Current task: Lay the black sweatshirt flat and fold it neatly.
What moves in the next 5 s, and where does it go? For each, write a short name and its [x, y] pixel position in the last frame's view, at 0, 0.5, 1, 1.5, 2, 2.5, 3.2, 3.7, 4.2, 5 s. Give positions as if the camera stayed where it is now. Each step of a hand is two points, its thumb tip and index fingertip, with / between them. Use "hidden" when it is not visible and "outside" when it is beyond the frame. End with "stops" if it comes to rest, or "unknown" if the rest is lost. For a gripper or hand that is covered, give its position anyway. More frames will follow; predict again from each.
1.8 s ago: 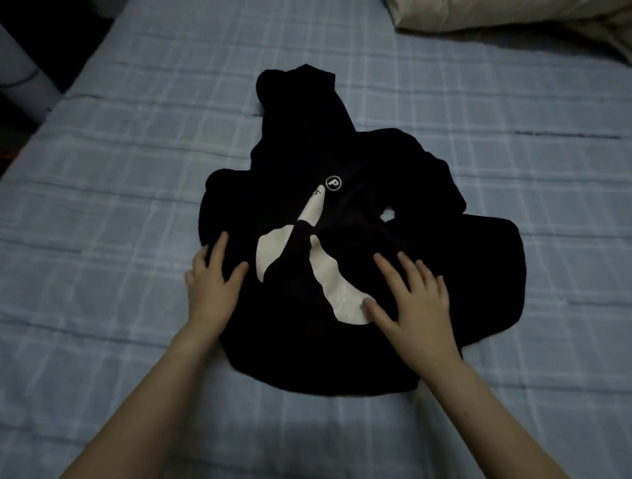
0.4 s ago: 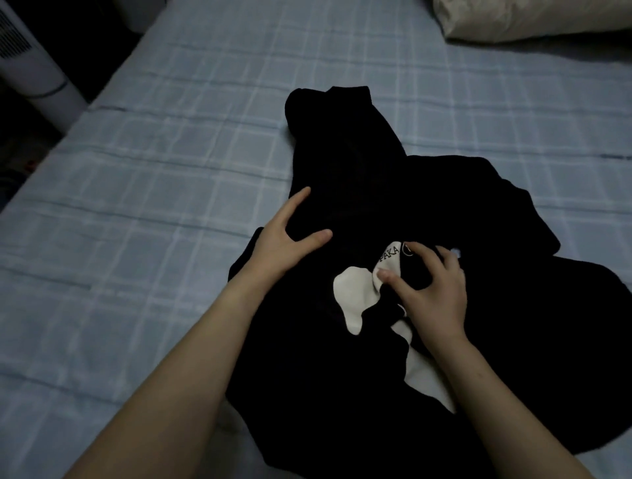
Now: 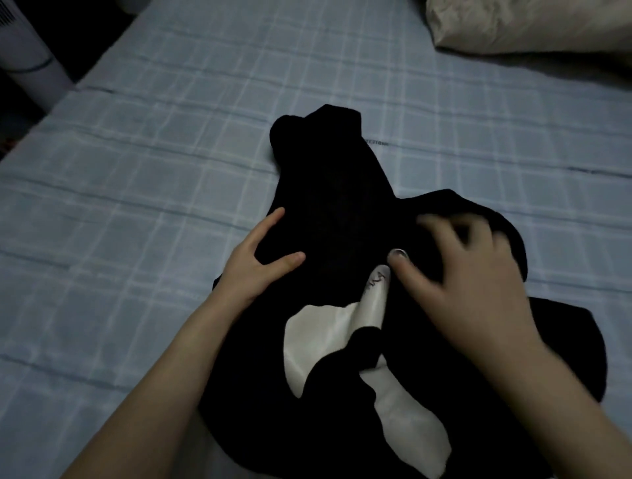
black hooded sweatshirt with white print: [380, 341] [381, 359] hidden hidden hidden hidden [549, 308] [596, 301] [550, 330] outside
left hand: [302, 255]/[285, 207] [315, 276]/[290, 218] unknown
right hand: [393, 257]/[414, 217] [393, 293]/[384, 247] unknown

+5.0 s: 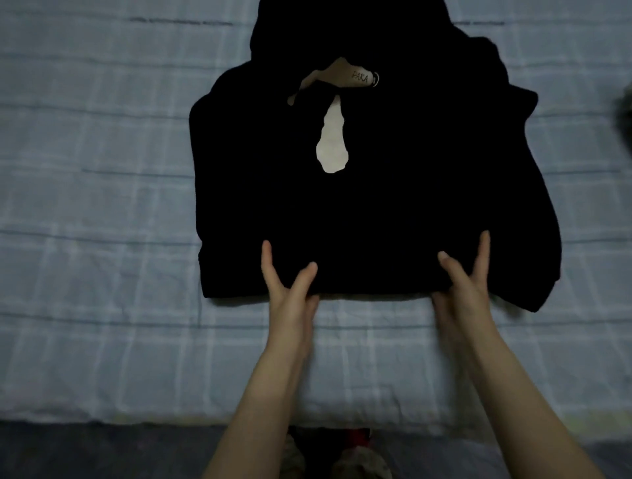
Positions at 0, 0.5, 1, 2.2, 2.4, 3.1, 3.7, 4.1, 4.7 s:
black hooded sweatshirt with white print: [355, 163] [356, 182] [360, 220] [337, 202] [336, 205] [287, 170] [300, 190] [235, 175] [250, 189]
left hand: [318, 265]/[276, 237] [315, 322]/[282, 290] [326, 389]/[305, 350] [216, 172]/[205, 139] [218, 168]/[210, 137] [144, 116]/[120, 88] [159, 181]/[150, 146] [73, 143]/[70, 110] [80, 197]/[90, 172]
right hand: [431, 258]/[474, 227] [445, 317]/[476, 276] [471, 385]/[481, 339] [262, 213]/[267, 183] [263, 217]/[270, 187] [274, 204]/[274, 168] [164, 223]/[182, 184] [74, 199]/[89, 161] [92, 253]/[108, 214]

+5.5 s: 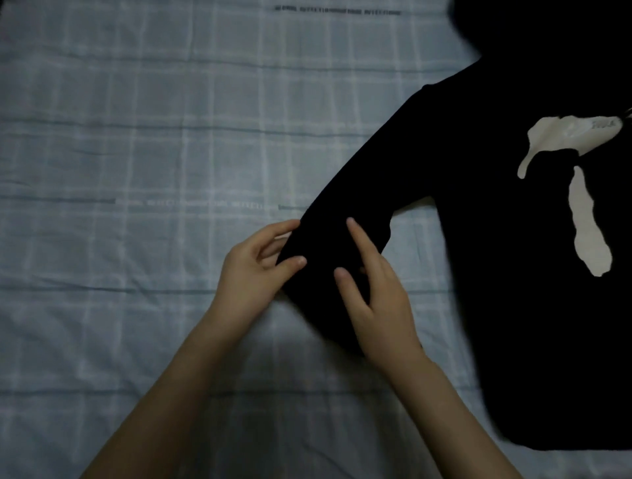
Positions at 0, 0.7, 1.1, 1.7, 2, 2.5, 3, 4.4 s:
black hooded sweatshirt with white print: [573, 242] [585, 240] [589, 240] [533, 219] [500, 189] [524, 205] [577, 236] [577, 236]
left hand: [302, 263]/[302, 225] [422, 194]/[430, 185] [324, 119]/[318, 65] [234, 192]/[239, 158] [193, 123]/[189, 100] [242, 241]/[240, 207] [280, 221]/[271, 183] [589, 250]/[578, 217]
right hand: [337, 268]/[348, 221] [464, 238]/[500, 175] [363, 228]/[393, 175] [288, 249]/[309, 202] [245, 240]/[245, 201] [293, 210]/[292, 175] [354, 203]/[348, 171] outside

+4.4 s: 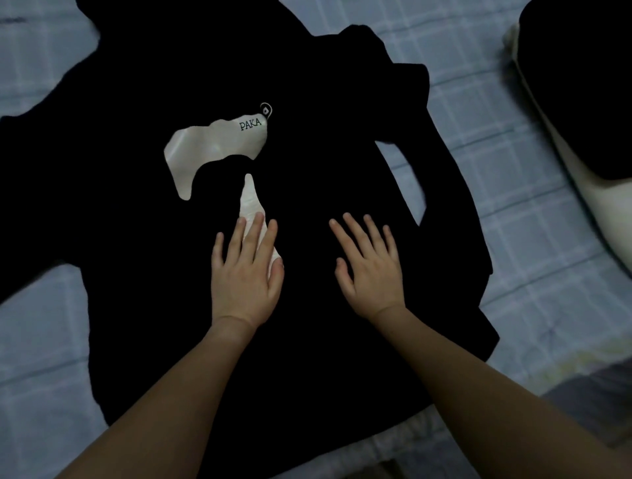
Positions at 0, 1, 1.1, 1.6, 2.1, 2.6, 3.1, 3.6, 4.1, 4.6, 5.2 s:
black hooded sweatshirt with white print: [255, 242] [312, 245] [329, 242] [340, 241] [375, 252] [601, 193] [552, 150] [563, 137] [545, 109] [630, 76] outside
left hand: [276, 259]/[268, 224] [458, 195]/[438, 169] [468, 194]/[447, 165] [516, 230]/[497, 199] [526, 204]/[508, 174] outside [626, 151]/[597, 127] outside/[612, 113] outside outside outside
right hand: [341, 258]/[338, 220] [477, 204]/[472, 182] [495, 200]/[491, 175] [552, 207]/[544, 200] [605, 212]/[601, 201] outside outside outside outside outside outside

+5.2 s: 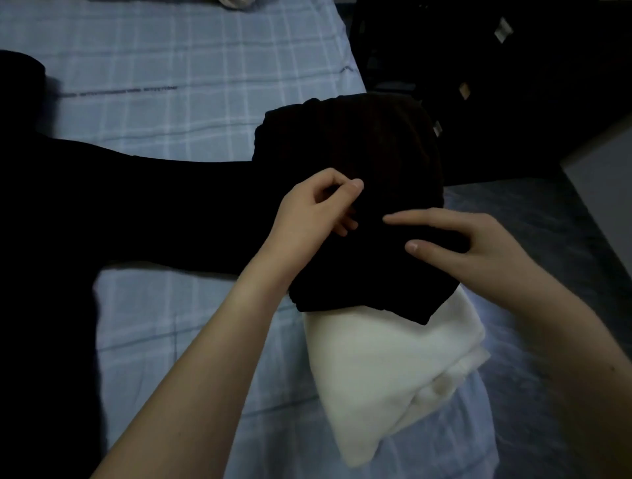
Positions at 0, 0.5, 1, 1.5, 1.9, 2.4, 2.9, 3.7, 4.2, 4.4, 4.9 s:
black hooded sweatshirt with white print: [54, 237] outside outside outside outside outside outside outside stops
left hand: [356, 183]/[358, 198] [214, 278]/[214, 231] outside outside outside outside outside outside outside outside outside
right hand: [406, 248]/[384, 222] [241, 346]/[227, 291] outside outside outside outside outside outside outside outside outside

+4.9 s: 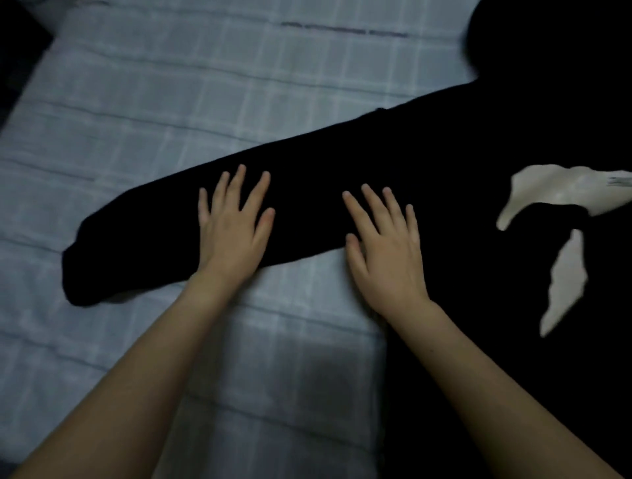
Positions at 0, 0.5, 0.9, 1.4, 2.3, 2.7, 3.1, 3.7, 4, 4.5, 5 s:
black hooded sweatshirt with white print: [538, 296] [538, 296] [446, 208] [435, 220] [552, 309] [591, 314] [593, 321] outside [616, 333] [616, 333] [578, 300]
left hand: [266, 211]/[261, 178] [192, 195]/[190, 166] [172, 216]/[173, 184] [166, 260]/[168, 221] outside outside outside outside outside outside/[601, 362] [485, 208]/[475, 173]
right hand: [352, 233]/[352, 193] [273, 204]/[261, 176] [225, 170]/[216, 168] [247, 204]/[249, 193] outside outside outside outside outside outside [604, 210]/[619, 167]

